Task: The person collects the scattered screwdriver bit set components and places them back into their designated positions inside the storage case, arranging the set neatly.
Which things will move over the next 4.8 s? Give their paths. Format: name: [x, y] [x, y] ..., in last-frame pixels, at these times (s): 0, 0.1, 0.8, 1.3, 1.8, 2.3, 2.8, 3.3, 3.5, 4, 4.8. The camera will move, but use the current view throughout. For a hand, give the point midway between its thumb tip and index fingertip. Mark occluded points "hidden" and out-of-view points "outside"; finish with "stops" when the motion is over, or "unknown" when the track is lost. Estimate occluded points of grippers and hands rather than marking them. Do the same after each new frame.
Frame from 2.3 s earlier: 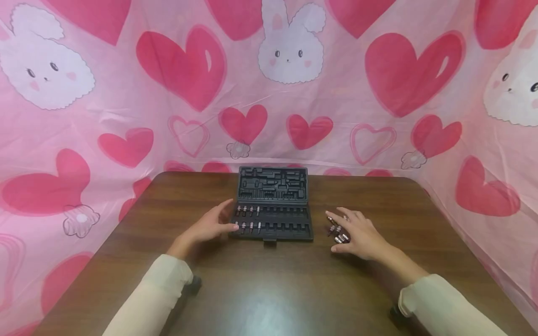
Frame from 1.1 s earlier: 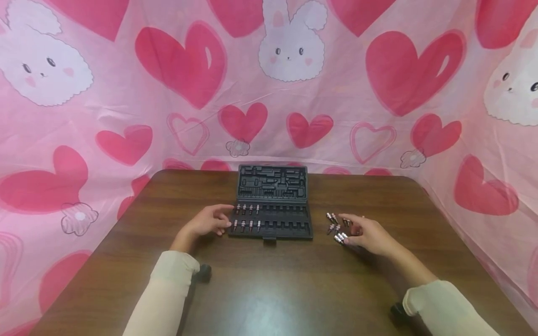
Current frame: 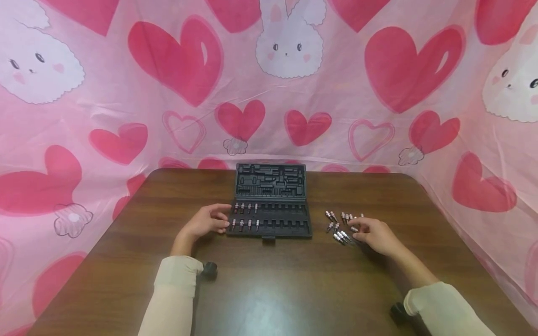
silver screwdriver bit socket: [356, 230] [356, 230] [356, 230] [357, 231] [357, 230] [345, 218] [326, 213] [307, 209] [302, 207] [291, 208] [272, 213]
right hand: [353, 232] [353, 232] [355, 231] [357, 236] [357, 235] [346, 222] [326, 215] [307, 211] [302, 210] [288, 210] [270, 217]

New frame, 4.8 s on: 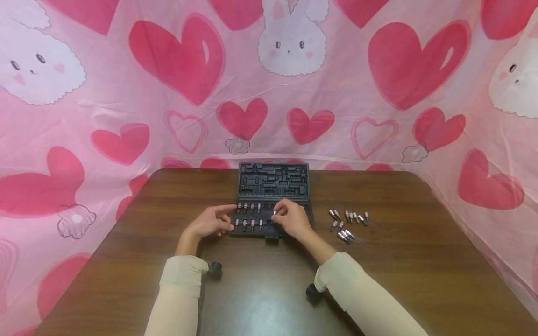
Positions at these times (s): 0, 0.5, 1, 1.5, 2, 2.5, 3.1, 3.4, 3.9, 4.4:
silver screwdriver bit socket: [275, 213] [270, 218] [269, 219] [269, 224] stops
right hand: [273, 216] [269, 221] [267, 221] [268, 221] [268, 221] [269, 221] [270, 219] [275, 217] [289, 217] [308, 218]

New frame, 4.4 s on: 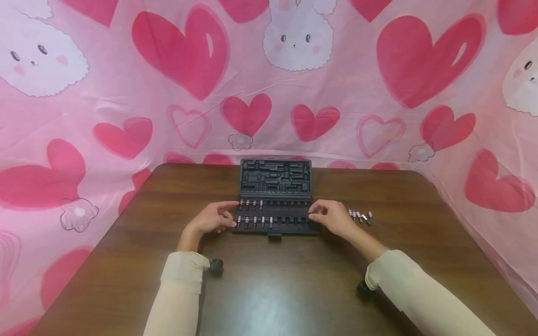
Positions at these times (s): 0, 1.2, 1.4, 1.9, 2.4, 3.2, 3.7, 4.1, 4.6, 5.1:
silver screwdriver bit socket: [353, 234] [353, 234] [353, 234] [353, 234] [352, 235] [357, 231] [352, 224] [343, 219] [330, 217] [315, 216]
right hand: [311, 217] [343, 228] [347, 231] [352, 234] [352, 237] [357, 235] [353, 227] [343, 222] [329, 219] [314, 219]

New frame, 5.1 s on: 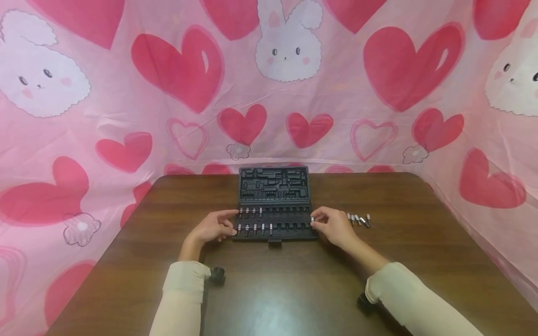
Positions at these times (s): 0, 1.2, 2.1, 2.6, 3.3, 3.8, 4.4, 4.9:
silver screwdriver bit socket: [313, 219] [286, 220] [280, 223] [279, 227] stops
right hand: [313, 223] [285, 223] [278, 225] [278, 225] [278, 227] [279, 224] [285, 217] [297, 216]

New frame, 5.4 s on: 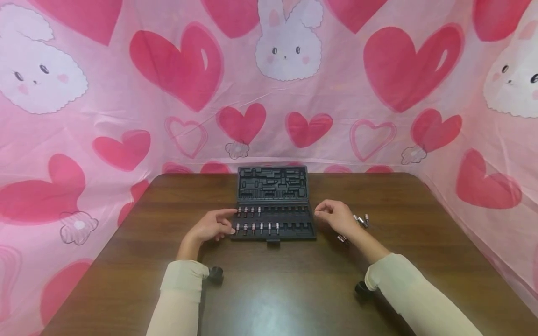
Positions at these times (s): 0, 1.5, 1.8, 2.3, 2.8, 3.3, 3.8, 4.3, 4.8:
silver screwdriver bit socket: [345, 237] [345, 237] [345, 237] [345, 236] [345, 233] [347, 231] [339, 222] [320, 220] [309, 218]
right hand: [317, 214] [344, 234] [345, 236] [344, 236] [346, 236] [349, 235] [341, 225] [322, 221] [310, 221]

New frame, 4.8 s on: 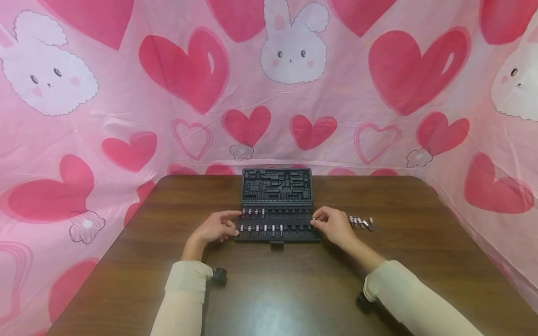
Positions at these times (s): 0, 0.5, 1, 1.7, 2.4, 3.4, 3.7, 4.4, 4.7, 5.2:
silver screwdriver bit socket: [313, 220] [302, 222] [294, 224] [287, 225] stops
right hand: [314, 223] [302, 224] [294, 226] [287, 227] [287, 227] [289, 227] [289, 227] [289, 226] stops

